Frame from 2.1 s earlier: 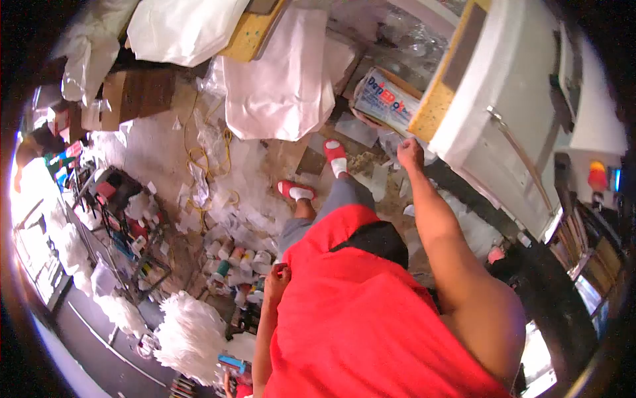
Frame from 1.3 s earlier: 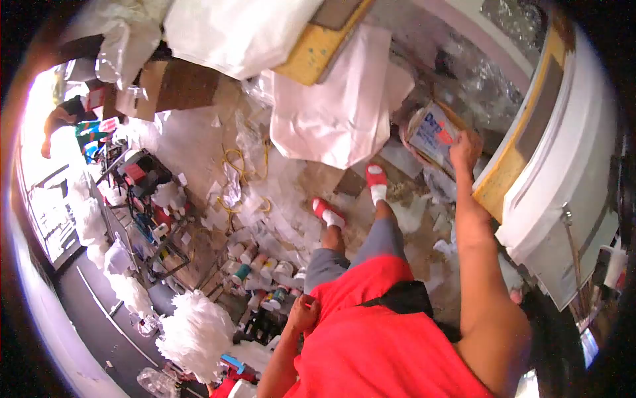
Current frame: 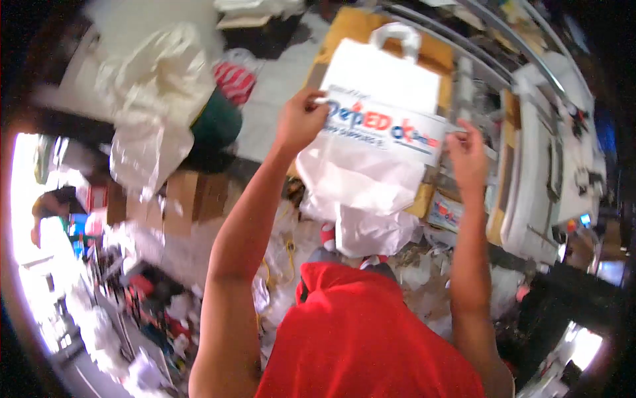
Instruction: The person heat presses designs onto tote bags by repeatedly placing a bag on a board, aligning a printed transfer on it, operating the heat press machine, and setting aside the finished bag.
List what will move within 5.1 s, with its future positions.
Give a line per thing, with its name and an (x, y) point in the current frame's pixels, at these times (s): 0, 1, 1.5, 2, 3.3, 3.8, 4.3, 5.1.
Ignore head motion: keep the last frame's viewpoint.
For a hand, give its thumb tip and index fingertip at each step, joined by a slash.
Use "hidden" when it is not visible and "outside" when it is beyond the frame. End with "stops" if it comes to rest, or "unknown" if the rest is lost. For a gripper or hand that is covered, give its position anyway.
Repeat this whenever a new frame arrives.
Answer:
white heat press head with control panel: (552, 179) (552, 179) (552, 179) (552, 179) (552, 179) (559, 182) (552, 173) (477, 138)
left hand: (327, 105)/(321, 93) (335, 120)/(339, 103) (334, 121)/(340, 103) (332, 121)/(339, 104) (269, 108)/(269, 96) (259, 249)/(256, 242) (267, 239)/(265, 235) (328, 316)/(331, 316)
right hand: (450, 135)/(459, 120) (403, 149)/(417, 131) (402, 148)/(420, 131) (403, 149)/(422, 131) (460, 164)/(476, 152) (550, 234)/(564, 233) (541, 219)/(551, 222) (456, 177)/(456, 162)

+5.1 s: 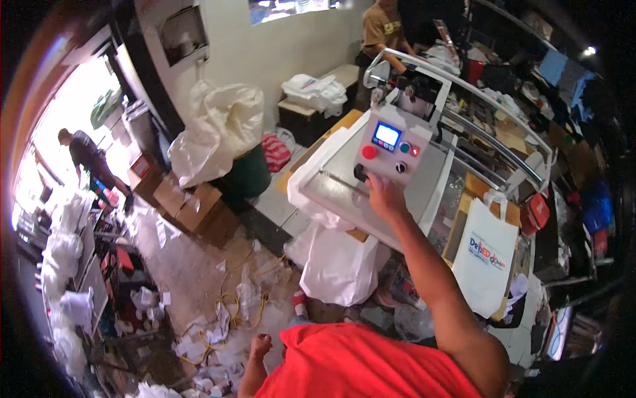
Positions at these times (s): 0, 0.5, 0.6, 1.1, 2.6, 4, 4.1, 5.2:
white heat press head with control panel: (383, 159) (356, 151) stops
white tote bag: (340, 264) (340, 264) (340, 264) (340, 264) (358, 269) (488, 257) (482, 258) (480, 259)
left hand: (269, 334)/(271, 336) (278, 381)/(278, 381) (274, 380)/(274, 379) outside/(264, 397) outside (471, 253)/(474, 236) (462, 264)/(466, 247) (464, 267)/(468, 251)
right hand: (368, 181)/(370, 174) (359, 242)/(360, 235) (360, 285)/(361, 283) (402, 353)/(403, 354) (379, 280)/(378, 274) (509, 278)/(514, 265) (502, 285)/(507, 274) (500, 285)/(508, 276)

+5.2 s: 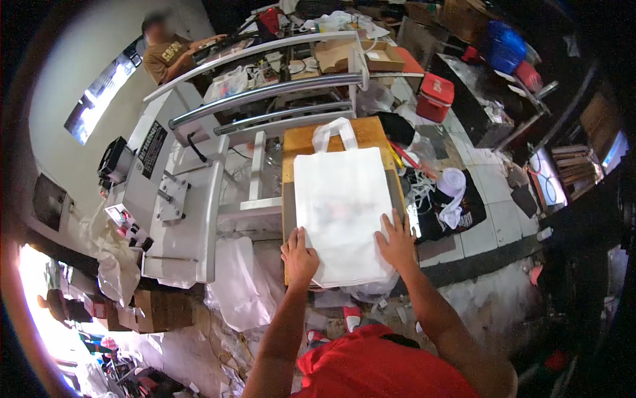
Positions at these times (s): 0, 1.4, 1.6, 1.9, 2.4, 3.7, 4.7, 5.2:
DepED logo transfer sheet: (292, 274) (292, 274) (292, 274) (292, 274) (303, 273) (341, 283) (341, 209) (344, 208)
left hand: (307, 247)/(301, 228) (280, 335)/(277, 328) (304, 385)/(304, 385) outside (315, 397)/(314, 397) (296, 271)/(296, 271) (318, 232)/(314, 219) (318, 232)/(314, 218)
right hand: (378, 233)/(386, 214) (390, 278)/(392, 275) (342, 282)/(340, 271) (317, 270)/(317, 258) (329, 267)/(324, 251) (363, 262)/(361, 254) (370, 226)/(374, 208) (371, 225)/(376, 208)

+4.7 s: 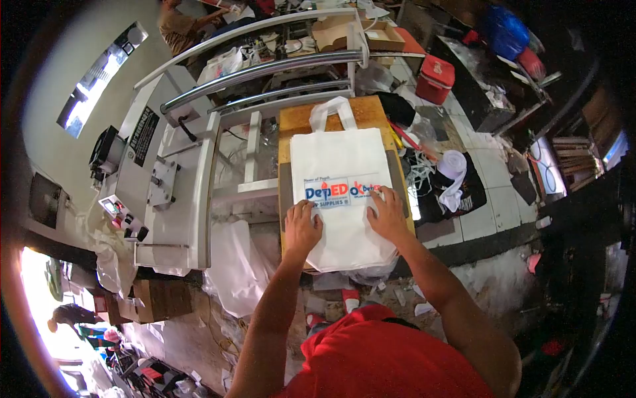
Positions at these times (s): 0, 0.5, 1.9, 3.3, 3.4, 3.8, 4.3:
white heat press head with control panel: (157, 185) (157, 185) (157, 185) (150, 187) (147, 189) (184, 190) (265, 176)
left hand: (317, 215)/(312, 202) (316, 215)/(312, 200) (316, 215)/(311, 201) outside outside (304, 392)/(307, 392) (249, 338)/(251, 340)
right hand: (370, 208)/(374, 190) (371, 207)/(376, 189) (371, 208)/(378, 188) (143, 245)/(130, 229) (142, 246)/(128, 228) (171, 241)/(167, 229) (229, 239)/(236, 232)

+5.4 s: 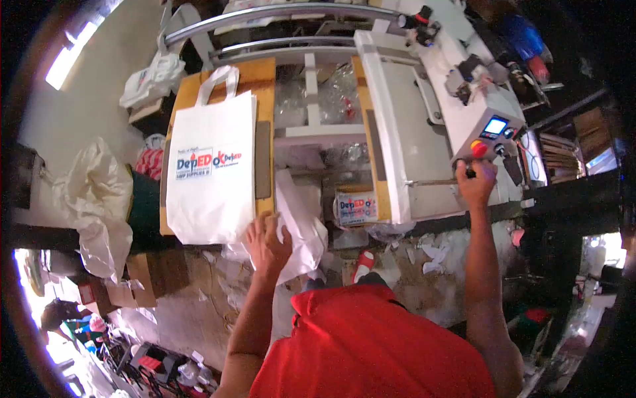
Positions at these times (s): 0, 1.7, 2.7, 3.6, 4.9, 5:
white heat press head with control panel: (452, 124) (441, 114) stops
white tote bag: (300, 231) (284, 263) (214, 168) stops
DepED logo transfer sheet: (357, 208) (357, 208) (357, 208) (357, 208) (335, 229) (315, 238)
left hand: (283, 229)/(280, 216) (260, 287)/(238, 274) (172, 192)/(171, 176) (138, 225)/(138, 219) (291, 274)/(293, 251) (280, 249)/(278, 222)
right hand: (458, 160)/(469, 169) (386, 351)/(389, 342) (239, 173)/(241, 165) (313, 208)/(318, 203) (350, 224)/(346, 220) (333, 225)/(329, 220)

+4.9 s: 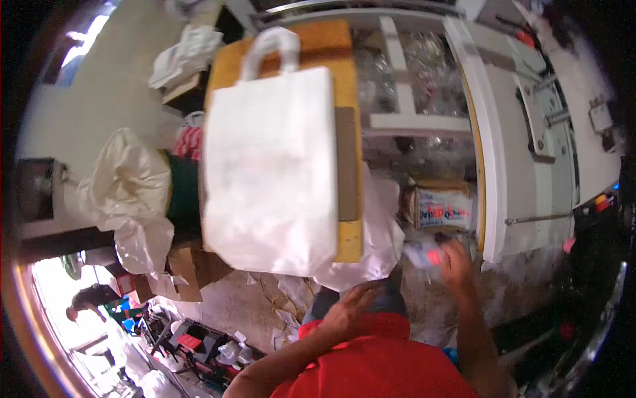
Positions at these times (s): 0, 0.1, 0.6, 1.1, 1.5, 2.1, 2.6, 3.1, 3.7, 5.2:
DepED logo transfer sheet: (427, 255) (413, 281) (238, 174) (245, 176) (245, 176) (245, 176) (245, 176) (246, 176) (238, 179) (238, 179)
left hand: (373, 313)/(379, 287) (373, 304)/(376, 274) (215, 177)/(207, 164) (220, 206)/(213, 189) (221, 204)/(213, 187) (218, 204)/(210, 189) (219, 205)/(211, 190) (219, 205)/(211, 189) (194, 210)/(194, 197) (220, 221)/(209, 199)
right hand: (445, 252)/(441, 246) (438, 268)/(433, 260) (283, 195)/(289, 175) (282, 207)/(287, 188) (281, 210)/(286, 189) (284, 207)/(289, 187) (283, 208)/(289, 187) (284, 207)/(289, 186) (290, 206)/(296, 187) (286, 219)/(293, 191)

